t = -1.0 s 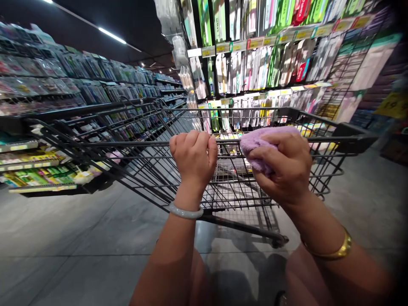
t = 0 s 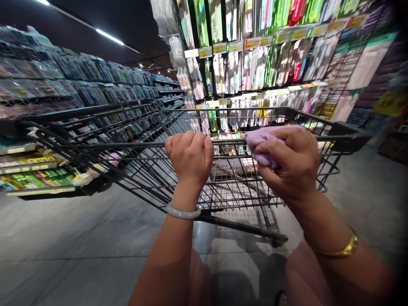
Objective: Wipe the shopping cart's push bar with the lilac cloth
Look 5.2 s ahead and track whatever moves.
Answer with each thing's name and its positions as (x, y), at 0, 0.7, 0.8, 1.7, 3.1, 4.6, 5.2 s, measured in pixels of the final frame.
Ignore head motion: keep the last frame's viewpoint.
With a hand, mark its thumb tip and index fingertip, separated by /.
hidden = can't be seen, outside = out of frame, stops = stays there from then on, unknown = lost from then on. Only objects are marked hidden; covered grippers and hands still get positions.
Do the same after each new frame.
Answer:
lilac cloth: (263, 146) (272, 144) (271, 144) (273, 144) (242, 158) (238, 160) (233, 165)
right hand: (261, 157)/(259, 150) (268, 151)/(267, 145) (267, 152)/(268, 146) (268, 152)/(268, 146) (235, 174)/(229, 166) (233, 177)/(226, 168) (229, 182)/(222, 173)

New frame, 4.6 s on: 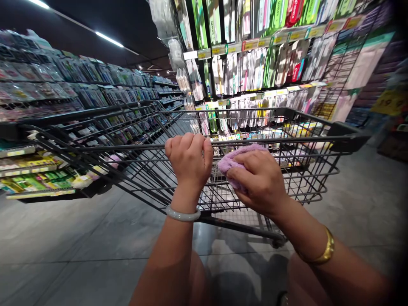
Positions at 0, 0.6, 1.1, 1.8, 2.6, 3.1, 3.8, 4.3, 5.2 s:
lilac cloth: (237, 162) (232, 166) (231, 166) (232, 166) (231, 167) (224, 173) (230, 172) (242, 163) (256, 155)
right hand: (233, 178)/(226, 169) (228, 183)/(221, 175) (228, 184)/(219, 176) (228, 184)/(219, 174) (228, 184)/(221, 175) (221, 191)/(217, 186) (227, 183)/(221, 176) (239, 172)/(234, 165) (252, 164)/(250, 157)

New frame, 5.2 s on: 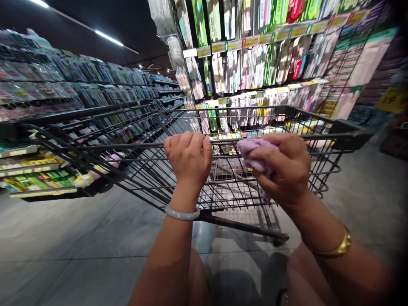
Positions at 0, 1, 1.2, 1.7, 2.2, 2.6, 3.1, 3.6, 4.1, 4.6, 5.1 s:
lilac cloth: (255, 154) (257, 153) (251, 156) (259, 152) (265, 150) (252, 155) (251, 155) (248, 157) stops
right hand: (252, 162)/(249, 155) (253, 161)/(251, 154) (247, 164)/(245, 157) (253, 163)/(253, 155) (258, 157)/(258, 150) (249, 164)/(246, 158) (249, 164)/(246, 157) (247, 166)/(242, 158) stops

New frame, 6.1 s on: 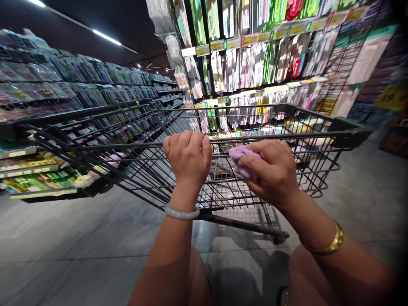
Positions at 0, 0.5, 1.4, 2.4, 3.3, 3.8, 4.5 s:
lilac cloth: (244, 160) (240, 162) (237, 158) (264, 143) (310, 140) (306, 143) (308, 148)
left hand: (207, 138)/(204, 146) (206, 139)/(205, 145) (207, 139)/(205, 144) (237, 141)/(232, 139) (253, 147)/(254, 137) (246, 143)/(240, 144) (227, 140)/(222, 154)
right hand: (243, 167)/(237, 159) (238, 171)/(233, 164) (238, 167)/(234, 164) (264, 152)/(259, 143) (297, 136)/(305, 127) (291, 142)/(299, 132) (297, 143)/(301, 136)

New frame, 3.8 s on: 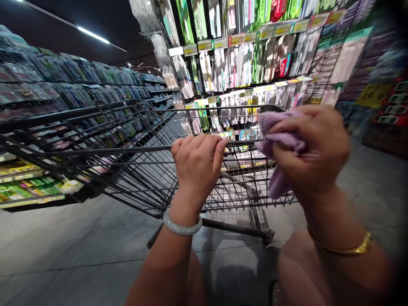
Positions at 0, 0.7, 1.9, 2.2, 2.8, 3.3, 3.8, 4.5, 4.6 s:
lilac cloth: (279, 143) (277, 148) (242, 161) (265, 152) (241, 165) (234, 168) (237, 171) (258, 167) (246, 169)
black wire shopping cart: (189, 167) (180, 170) (181, 171) (177, 171) (177, 171) (172, 172) (167, 173) stops
left hand: (225, 143)/(221, 145) (207, 141)/(203, 155) (219, 146)/(220, 147) (228, 151)/(223, 154) (216, 147)/(209, 161) (205, 147)/(200, 162) (209, 147)/(211, 149) (210, 150)/(208, 157) (209, 150)/(206, 158)
right hand: (267, 142)/(272, 133) (268, 143)/(271, 136) (236, 170)/(232, 158) (259, 149)/(260, 141) (239, 170)/(237, 158) (228, 177)/(228, 169) (231, 178)/(229, 168) (250, 172)/(246, 161) (239, 176)/(237, 167)

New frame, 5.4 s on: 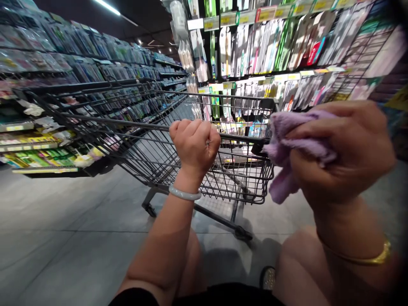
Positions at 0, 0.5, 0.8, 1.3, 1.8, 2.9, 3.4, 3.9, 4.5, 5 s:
lilac cloth: (295, 146) (275, 151) (241, 156) (265, 152) (261, 152) (267, 135) (244, 145) (250, 145) (243, 160) (261, 151)
black wire shopping cart: (182, 151) (179, 151) (178, 151) (177, 151) (175, 150) (177, 149) (173, 151) stops
left hand: (213, 128)/(212, 138) (227, 130)/(221, 143) (223, 130)/(217, 141) (210, 129)/(208, 142) (206, 128)/(204, 143) (207, 129)/(204, 142) (206, 128)/(204, 141) (201, 125)/(203, 135) (218, 128)/(215, 141) (213, 128)/(211, 142)
right hand: (284, 148)/(286, 139) (263, 156)/(268, 147) (240, 167)/(239, 163) (260, 152)/(263, 148) (253, 151)/(258, 145) (270, 127)/(266, 125) (233, 162)/(230, 163) (235, 164)/(235, 167) (238, 168)/(236, 167) (262, 146)/(259, 144)

